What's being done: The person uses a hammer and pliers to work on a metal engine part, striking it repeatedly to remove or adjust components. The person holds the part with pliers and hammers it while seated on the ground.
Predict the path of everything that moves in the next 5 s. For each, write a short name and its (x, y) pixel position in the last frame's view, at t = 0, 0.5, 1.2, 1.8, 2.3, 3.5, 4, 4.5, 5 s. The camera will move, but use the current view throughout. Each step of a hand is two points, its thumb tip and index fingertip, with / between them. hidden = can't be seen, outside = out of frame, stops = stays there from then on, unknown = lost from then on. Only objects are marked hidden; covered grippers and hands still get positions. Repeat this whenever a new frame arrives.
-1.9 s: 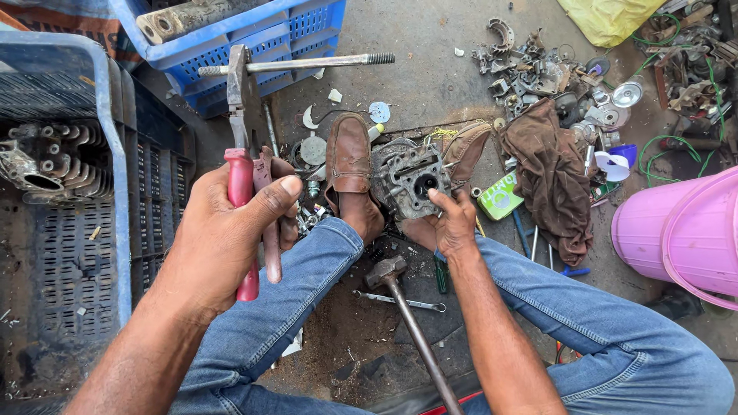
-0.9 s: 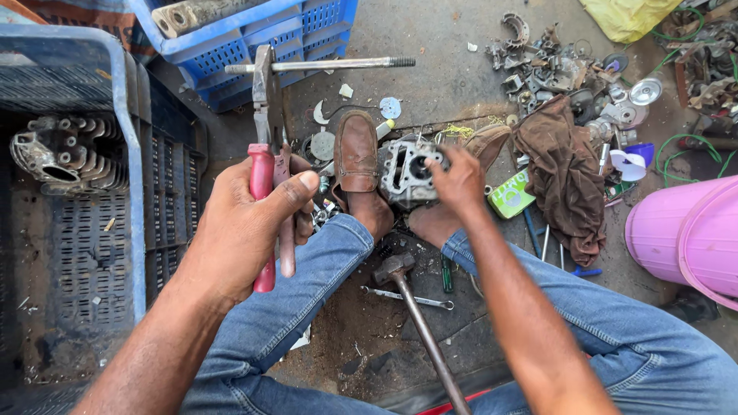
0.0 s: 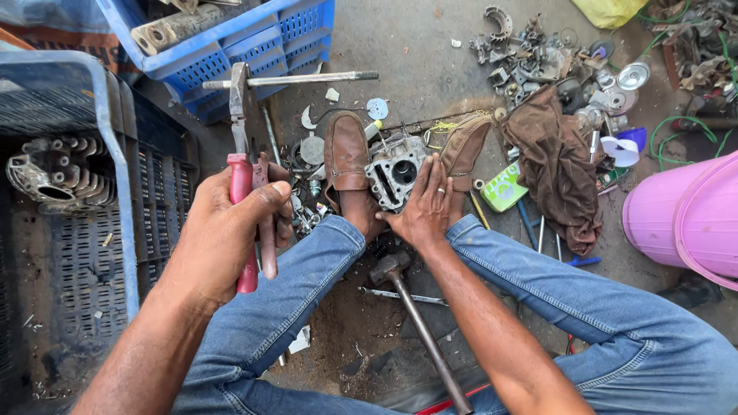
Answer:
red-handled pliers: (247, 173) (250, 172) (264, 174) (260, 170) (239, 190) (364, 171) (371, 174) (358, 167) (293, 149)
thin threaded metal stud: (291, 80) (298, 84) (315, 127) (307, 140) hidden hidden hidden hidden hidden
left hand: (282, 186)/(287, 183) (280, 196)/(286, 183) (280, 214)/(276, 189) (262, 211)/(250, 192) (234, 206)/(225, 193) (361, 179)/(347, 162) (354, 186)/(352, 161) (353, 180)/(339, 161) (290, 166)/(275, 151)
right hand: (377, 215)/(432, 157) (397, 199)/(435, 141) (385, 195)/(433, 144) (406, 221)/(447, 170) (468, 248)/(500, 193) (393, 342)/(412, 333) (398, 328)/(402, 325) (391, 326)/(396, 325) (391, 320)/(400, 323)

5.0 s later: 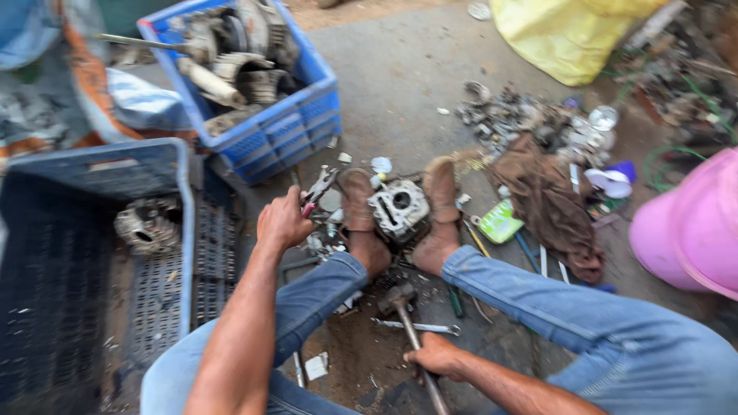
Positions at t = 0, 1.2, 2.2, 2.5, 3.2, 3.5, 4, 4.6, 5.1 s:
red-handled pliers: (311, 198) (237, 183) (330, 210) (354, 212) (378, 209) (382, 206) (362, 195) (357, 199) (363, 208)
long hex-head bolt: hidden hidden (433, 179) (426, 185) (405, 193) (410, 193) (401, 198) (395, 196) (401, 212)
left hand: (309, 211)/(299, 201) (241, 203)/(253, 188) (333, 224)/(337, 219) (342, 229)/(347, 221) (360, 240)/(362, 194) (369, 234)/(368, 188) (360, 218)/(371, 177) (354, 202)/(355, 184) (356, 204)/(352, 200)
right hand: (407, 355)/(417, 359) (301, 251)/(314, 244) (412, 184)/(418, 176) (410, 188)/(415, 180) (404, 196)/(409, 182) (407, 196)/(408, 182) (411, 203)/(404, 190) (414, 199)/(423, 173) (405, 224)/(426, 197)

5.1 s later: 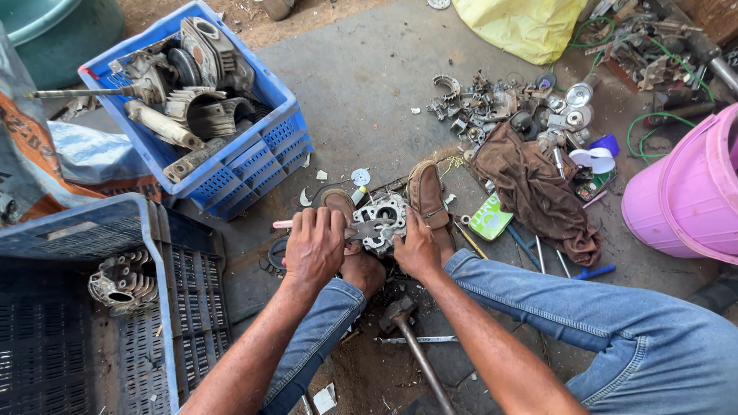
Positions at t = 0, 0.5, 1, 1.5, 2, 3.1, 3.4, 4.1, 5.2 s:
red-handled pliers: (345, 232) (343, 224) (347, 224) (347, 223) (350, 217) (360, 210) stops
metal-handled hammer: (419, 353) (419, 353) (419, 353) (419, 353) (419, 353) (520, 282) (450, 242) (473, 270) (471, 264)
long hex-head bolt: (385, 229) (381, 219) (387, 213) (385, 212) (390, 207) (399, 199) (396, 198) (389, 195) (395, 204)
left hand: (337, 229)/(332, 226) (338, 224)/(331, 217) (339, 228)/(335, 216) (336, 226)/(334, 215) (340, 221)/(338, 210) (359, 209)/(350, 200) (357, 208)/(352, 194) (351, 215)/(344, 207) (350, 214)/(346, 208)
right hand: (393, 236)/(411, 204) (392, 235)/(411, 206) (391, 235)/(411, 205) (391, 236)/(412, 207) (409, 277)/(427, 248) (529, 315)/(504, 304) (457, 274)/(449, 254) (477, 284)/(470, 300) (471, 276)/(467, 287)

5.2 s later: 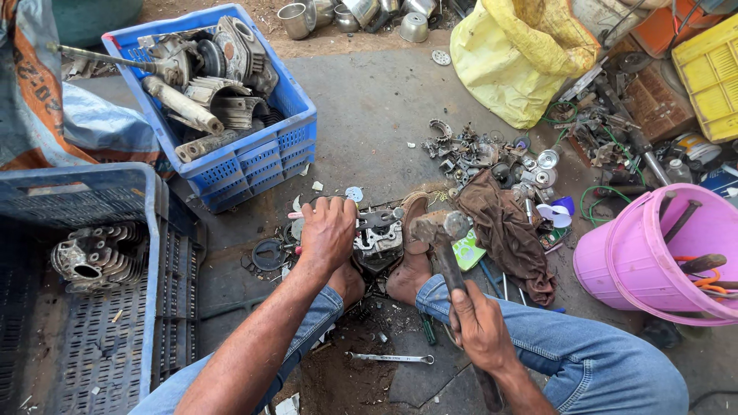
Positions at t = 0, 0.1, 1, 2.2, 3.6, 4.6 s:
metal-handled hammer: (454, 282) (453, 277) (453, 260) (456, 280) (447, 310) (453, 324)
long hex-head bolt: (390, 219) (392, 219) (394, 214) (382, 193) (386, 204) (383, 205)
right hand: (457, 290)/(449, 302) (456, 286)/(448, 299) (456, 269)/(454, 284) (464, 286)/(454, 306) (451, 316)/(440, 335) (457, 335)/(446, 354)

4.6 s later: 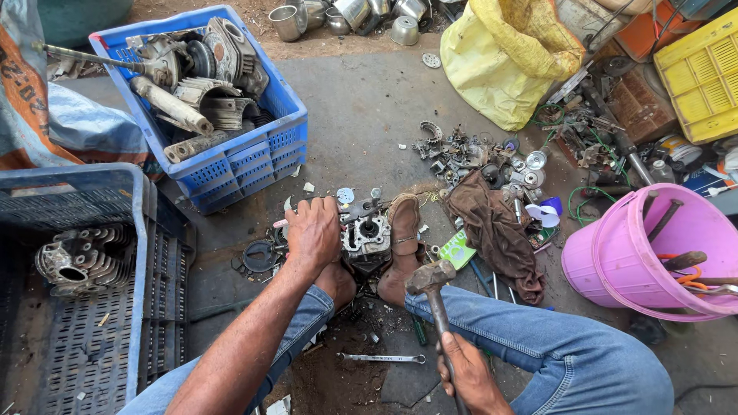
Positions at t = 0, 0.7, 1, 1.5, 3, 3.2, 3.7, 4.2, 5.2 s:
red-handled pliers: (341, 219) (344, 217) (348, 216) (343, 210) (254, 244) (245, 236) (260, 237) (261, 241) (262, 246)
aluminium engine cylinder head: (367, 236) (367, 236) (367, 236) (367, 236) (363, 224) (391, 231) (428, 281) (432, 305) (430, 299)
metal-handled hammer: (443, 324) (445, 235) (467, 230) (432, 238) (396, 371) stops
long hex-head bolt: (374, 206) (379, 205) hidden hidden (293, 218) (285, 210) (301, 217) (305, 219) (303, 226)
left hand: (334, 224)/(326, 212) (340, 222)/(334, 214) (339, 217)/(336, 212) (333, 207)/(327, 200) (247, 262)/(236, 252) (239, 257)/(226, 248) (254, 263)/(240, 254) (257, 262)/(243, 252) (255, 270)/(242, 257)
right hand: (447, 334)/(437, 353) (450, 243)/(446, 258) (482, 245)/(471, 259) (441, 245)/(437, 248) (376, 242)/(370, 203) (407, 225)/(410, 212) (469, 288)/(442, 268) (477, 309)/(444, 286) (475, 311)/(444, 289)

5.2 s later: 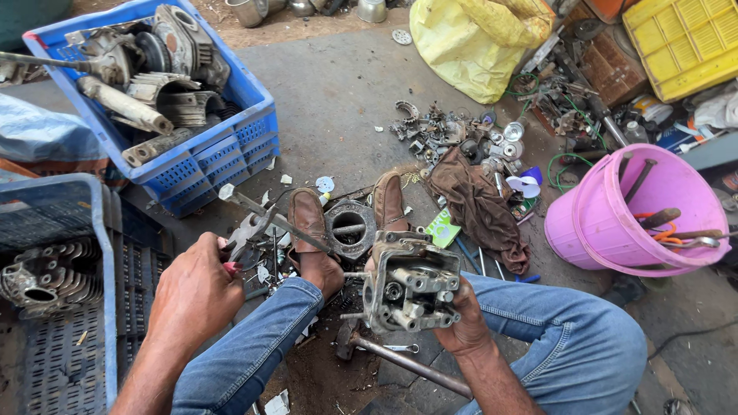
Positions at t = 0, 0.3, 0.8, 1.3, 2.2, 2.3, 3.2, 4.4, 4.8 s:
red-handled pliers: (236, 244) (236, 246) (236, 249) (240, 251) (245, 254) (245, 254) (245, 257) (242, 270) (242, 273)
aluminium engine cylinder head: (413, 282) (407, 288) (401, 280) (417, 290) (437, 302) (443, 299) (392, 271) (355, 246) (351, 241)
long hex-head bolt: (278, 220) (279, 226) (277, 230) (281, 231) (287, 236) (288, 237) (290, 239) (282, 252) (282, 254)
left hand: (232, 270)/(217, 258) (232, 272)/(216, 260) (231, 272)/(214, 266) (233, 273)/(219, 266) (236, 275)/(222, 265) (236, 279)/(222, 268) (238, 278)/(223, 267) (236, 293)/(218, 283) (232, 297)/(218, 287)
right hand: (461, 289)/(429, 270) (459, 300)/(424, 265) (439, 293)/(434, 259) (472, 292)/(428, 273) (453, 290)/(415, 286) (454, 294)/(406, 288) (420, 277)/(418, 243) (367, 278)/(376, 247) (366, 271)/(370, 240)

